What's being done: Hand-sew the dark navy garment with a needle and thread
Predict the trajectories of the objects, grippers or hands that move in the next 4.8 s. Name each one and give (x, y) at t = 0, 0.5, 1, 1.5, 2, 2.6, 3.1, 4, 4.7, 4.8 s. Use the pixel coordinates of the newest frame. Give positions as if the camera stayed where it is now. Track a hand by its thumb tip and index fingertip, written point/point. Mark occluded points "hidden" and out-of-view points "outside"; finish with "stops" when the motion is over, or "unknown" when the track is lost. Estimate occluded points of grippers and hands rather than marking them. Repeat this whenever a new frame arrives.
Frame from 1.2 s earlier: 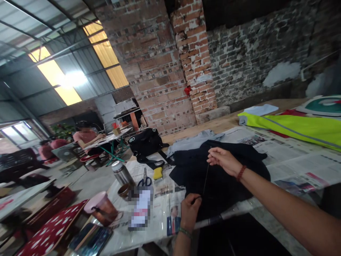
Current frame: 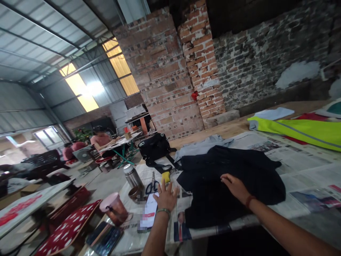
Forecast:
sewing needle with thread: (222, 178) (222, 178) (222, 178) (218, 177) (207, 198) (208, 203) (205, 203) (206, 204) (211, 204) (212, 201)
left hand: (176, 188)/(173, 183) (175, 186)/(171, 183) (183, 183)/(182, 179) (207, 209)/(207, 203) (204, 208)/(206, 208) (204, 208)/(208, 209) (204, 208)/(206, 206) (205, 207)/(207, 209) stops
right hand: (223, 179)/(220, 179) (223, 179)/(221, 180) (223, 179)/(221, 179) (220, 177)/(215, 177) (210, 195)/(208, 200) (212, 200)/(208, 206) (209, 202)/(204, 205) (212, 215)/(207, 209) (213, 198)/(215, 204) (214, 195)/(216, 202)

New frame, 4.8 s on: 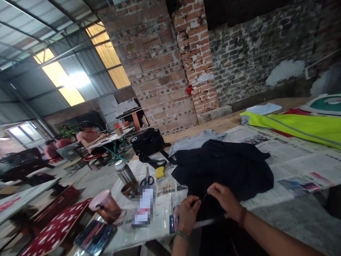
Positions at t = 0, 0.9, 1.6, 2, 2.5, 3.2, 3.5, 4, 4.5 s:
sewing needle with thread: (206, 193) (228, 152) (233, 158) (203, 210) (203, 208) (200, 201) (199, 204) (204, 187) (207, 161)
left hand: (200, 201)/(201, 201) (199, 202)/(199, 194) unknown
right hand: (208, 188)/(210, 194) (231, 148)/(233, 148) (234, 162)/(231, 161) (207, 213)/(205, 219) (206, 211)/(205, 218) (202, 198)/(199, 200) (200, 201)/(199, 204) (202, 183)/(205, 188) (209, 162)/(209, 159)

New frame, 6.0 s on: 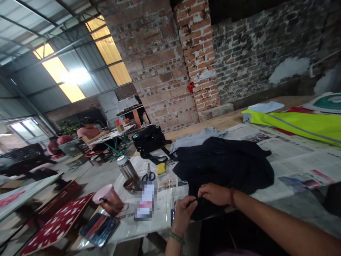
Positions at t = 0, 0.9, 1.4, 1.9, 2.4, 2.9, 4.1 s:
sewing needle with thread: (198, 198) (235, 177) (219, 186) (215, 189) (223, 180) (225, 157) (214, 197)
left hand: (197, 202)/(198, 202) (212, 191)/(213, 188) (210, 189)/(211, 190) (210, 190)/(211, 192) (208, 191)/(210, 193) stops
right hand: (204, 196)/(197, 201) (235, 180)/(233, 182) (224, 191)/(218, 187) (216, 188)/(215, 191) (225, 176)/(225, 180) (231, 158)/(234, 158) (215, 198)/(216, 204)

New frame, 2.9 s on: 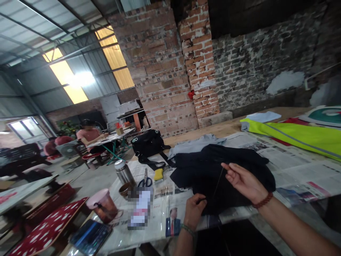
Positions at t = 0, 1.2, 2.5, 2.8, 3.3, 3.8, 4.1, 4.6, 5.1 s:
sewing needle with thread: (223, 165) (211, 206) (207, 200) (210, 190) (218, 162) (216, 165) (208, 196) (207, 197) (206, 191)
left hand: (205, 202)/(207, 201) (205, 202)/(207, 201) (204, 205)/(208, 203) (207, 203)/(209, 202) (205, 205)/(207, 198) (205, 204)/(208, 203) (205, 203)/(208, 205) (206, 203)/(209, 205) (208, 205)/(211, 207)
right hand: (229, 167)/(232, 167) (212, 208)/(213, 214) (209, 198)/(208, 201) (210, 187)/(212, 193) (217, 165)/(219, 163) (218, 166)/(216, 166) (214, 195)/(208, 199) (214, 196)/(207, 200) (209, 192)/(201, 191)

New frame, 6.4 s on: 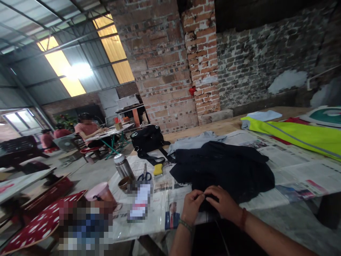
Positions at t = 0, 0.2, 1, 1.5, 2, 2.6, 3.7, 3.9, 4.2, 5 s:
sewing needle with thread: (205, 194) (204, 193) (225, 166) (244, 155) (240, 164) (233, 171) (206, 198) (211, 198) (203, 190) (210, 164)
left hand: (204, 196)/(206, 198) (204, 196)/(206, 198) (202, 197)/(201, 195) (203, 198)/(202, 191) (200, 194)/(199, 193) (197, 192)/(198, 191) (204, 201)/(206, 201) (201, 200)/(204, 200) (201, 201)/(204, 200) (200, 197)/(199, 190)
right hand: (208, 198)/(203, 198) (206, 196)/(204, 198) (226, 165)/(225, 165) (245, 159)/(243, 157) (240, 166)/(238, 164) (234, 175)/(231, 176) (205, 198)/(206, 205) (212, 197)/(211, 201) (206, 190)/(205, 192) (210, 163)/(211, 164)

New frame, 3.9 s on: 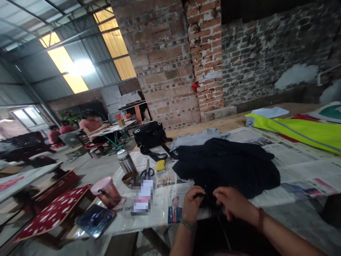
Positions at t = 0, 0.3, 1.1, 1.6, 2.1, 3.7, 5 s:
sewing needle with thread: (213, 193) (206, 186) (213, 160) (210, 158) (202, 185) (200, 182) hidden
left hand: (204, 196)/(206, 195) (203, 196)/(206, 195) (202, 192)/(201, 186) (200, 190)/(200, 189) (199, 188)/(200, 189) (198, 187)/(200, 187) (202, 196)/(198, 187)
right hand: (214, 192)/(214, 196) (209, 186)/(208, 188) (212, 159)/(214, 160) (212, 159)/(209, 160) (209, 185)/(202, 190) (204, 180)/(199, 181) unknown

